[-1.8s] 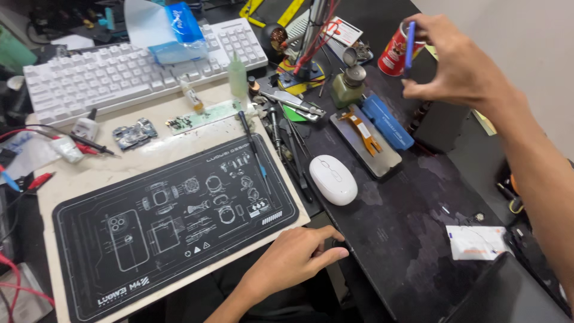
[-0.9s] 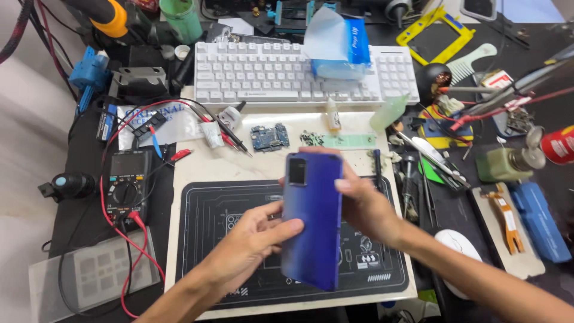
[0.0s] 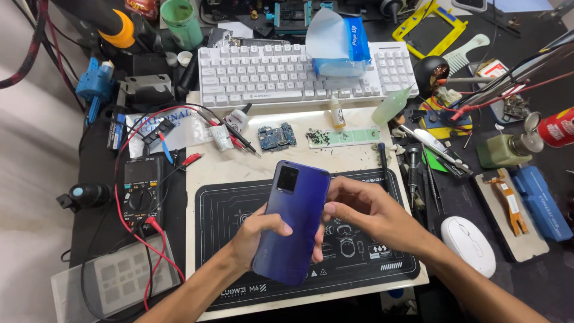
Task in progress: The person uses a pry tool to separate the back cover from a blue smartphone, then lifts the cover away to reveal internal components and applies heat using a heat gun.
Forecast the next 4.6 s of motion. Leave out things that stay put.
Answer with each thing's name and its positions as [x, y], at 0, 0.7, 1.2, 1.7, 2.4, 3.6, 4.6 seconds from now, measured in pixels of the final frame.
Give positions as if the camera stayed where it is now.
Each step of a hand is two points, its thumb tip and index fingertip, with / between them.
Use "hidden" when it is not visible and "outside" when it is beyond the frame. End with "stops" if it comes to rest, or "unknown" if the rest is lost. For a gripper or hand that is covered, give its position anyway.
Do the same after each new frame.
blue smartphone: [291, 223] [295, 223] [298, 230] [319, 224] [338, 222] [317, 217] [330, 203]
flat metal pry tool with black label: [443, 153] [443, 153] [443, 153] [443, 153] [454, 143] [505, 145] [404, 234]
left hand: [283, 230]/[317, 219] [293, 210]/[317, 216] [299, 222]/[316, 214] [316, 202]/[319, 186] [342, 193]/[346, 185] [314, 172]/[330, 188] [313, 201]/[304, 182]
right hand: [329, 212]/[321, 212] [326, 216]/[324, 213] [327, 216]/[316, 213] [407, 187]/[407, 174] [463, 162]/[469, 133] [513, 123]/[521, 134] [366, 230]/[372, 208]

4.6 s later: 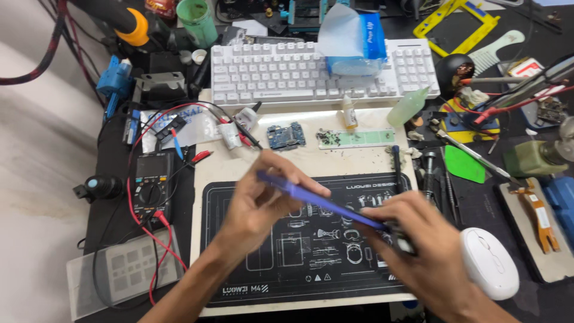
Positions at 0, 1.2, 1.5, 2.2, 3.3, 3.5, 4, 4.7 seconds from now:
blue smartphone: [323, 203] [340, 237] [340, 240] [344, 244] [336, 251] [338, 250] [345, 256] [267, 203]
flat metal pry tool with black label: [401, 239] [423, 276] [422, 280] [429, 279] [427, 274] [427, 273] [437, 293] [384, 227]
left hand: [304, 200]/[295, 180] [326, 274]/[320, 254] [325, 274]/[318, 253] [324, 268]/[323, 254] [322, 264]/[322, 246] [323, 264]/[323, 246] [328, 281]/[322, 261] [266, 194]/[271, 179]
right hand: [363, 232]/[368, 210] [404, 259]/[392, 224] [406, 265]/[393, 226] [408, 265]/[395, 230] [395, 272]/[388, 238] [393, 270]/[389, 238] [411, 281]/[400, 247] [404, 206]/[366, 194]

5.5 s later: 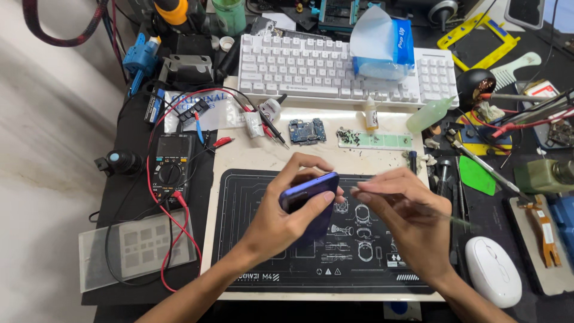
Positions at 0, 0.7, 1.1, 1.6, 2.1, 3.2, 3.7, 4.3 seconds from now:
blue smartphone: [310, 206] [312, 210] [326, 222] [332, 227] [331, 227] [331, 223] [318, 194] [297, 199]
flat metal pry tool with black label: [422, 210] [424, 239] [446, 242] [444, 251] [439, 250] [433, 245] [406, 174] [376, 179]
left hand: [330, 196]/[330, 174] [328, 208]/[341, 183] [340, 233]/[341, 206] [342, 238]/[342, 213] [341, 241]/[342, 214] [349, 238]/[344, 215] [342, 219]/[327, 155] [325, 222]/[313, 164]
right hand: [366, 199]/[363, 186] [359, 217]/[364, 209] [373, 230]/[379, 210] [369, 237]/[362, 218] [365, 235]/[361, 218] [368, 232]/[363, 216] [366, 194]/[360, 183] [347, 190]/[340, 190]

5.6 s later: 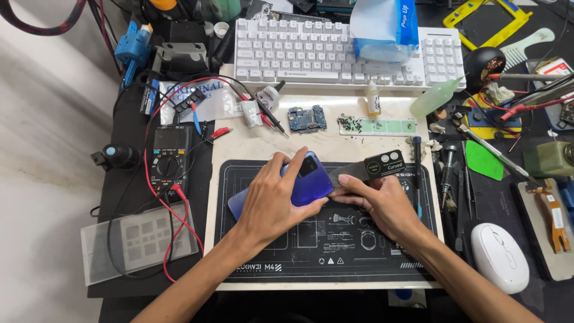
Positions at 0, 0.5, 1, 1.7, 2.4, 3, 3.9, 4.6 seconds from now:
blue smartphone: [289, 188] [290, 189] [291, 187] [308, 175] [305, 183] [302, 178] [300, 176] [304, 181]
flat metal pry tool with black label: [368, 170] [369, 175] [369, 183] [404, 195] [385, 223] [375, 224] [383, 225] [385, 223]
left hand: [322, 204]/[302, 149] [322, 204]/[303, 150] [322, 204]/[303, 149] [341, 194]/[314, 152] [334, 193]/[302, 161] [333, 193]/[314, 179] [326, 196]/[316, 166] [321, 210]/[316, 164]
right hand: [346, 178]/[338, 184] [345, 185]/[345, 177] [339, 186]/[337, 187] [356, 185]/[354, 175] [344, 194]/[349, 188] [339, 193]/[341, 180] [336, 196]/[341, 183] [334, 191]/[337, 185]

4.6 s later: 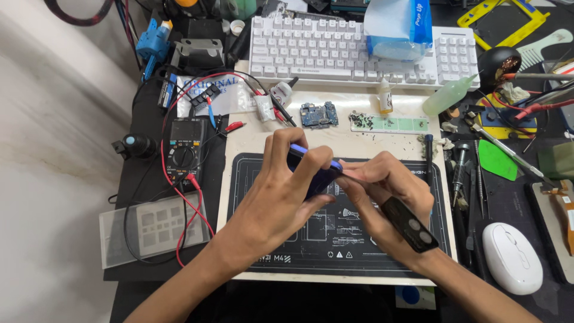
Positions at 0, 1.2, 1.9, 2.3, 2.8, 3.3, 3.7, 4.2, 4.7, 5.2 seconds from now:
blue smartphone: [316, 170] [320, 167] [320, 176] [324, 175] [321, 149] [307, 152] [291, 147] [294, 155] [326, 189] [321, 194]
flat metal pry tool with black label: [396, 214] [377, 222] [366, 228] [354, 224] [362, 196] [379, 175] [395, 192] [391, 197] [457, 159] [440, 157]
left hand: [332, 201]/[328, 153] [326, 191]/[334, 155] [341, 196]/[336, 163] [338, 198]/[339, 165] [327, 168]/[316, 107] [310, 138]/[300, 109] [284, 125]/[286, 106] [274, 123]/[323, 152] [307, 144]/[354, 171] [309, 148]/[352, 182]
right hand: [346, 182]/[349, 176] [335, 196]/[338, 190] [330, 202]/[336, 197] [329, 207]/[334, 202] [332, 193]/[330, 184] [342, 184]/[340, 195] [349, 193]/[349, 190] [349, 197]/[349, 195] [409, 155]/[409, 145] [388, 161]/[386, 158]

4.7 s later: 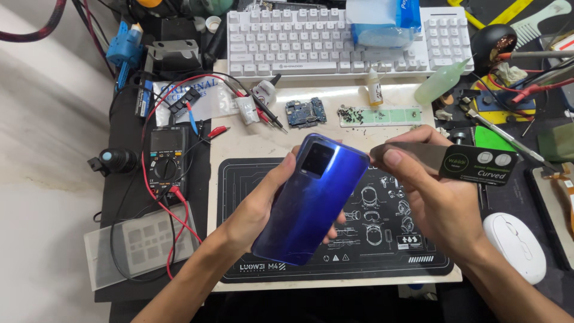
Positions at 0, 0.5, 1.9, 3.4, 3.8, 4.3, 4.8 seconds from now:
blue smartphone: [310, 199] [306, 204] [301, 210] [304, 236] [302, 241] [303, 242] [289, 162]
flat metal pry tool with black label: [446, 161] [428, 159] [416, 159] [385, 170] [379, 172] [360, 162] [385, 133]
left hand: [286, 155]/[340, 177] [290, 157]/[338, 188] [286, 157]/[334, 201] [312, 186]/[329, 240] [315, 192]/[332, 241] [319, 196]/[334, 241] [234, 137]/[282, 157]
right hand: [395, 159]/[396, 147] [374, 166]/[373, 162] [366, 172]/[368, 165] [348, 192]/[343, 184] [345, 196]/[341, 188] [347, 199]/[339, 194] [360, 153]/[357, 150]

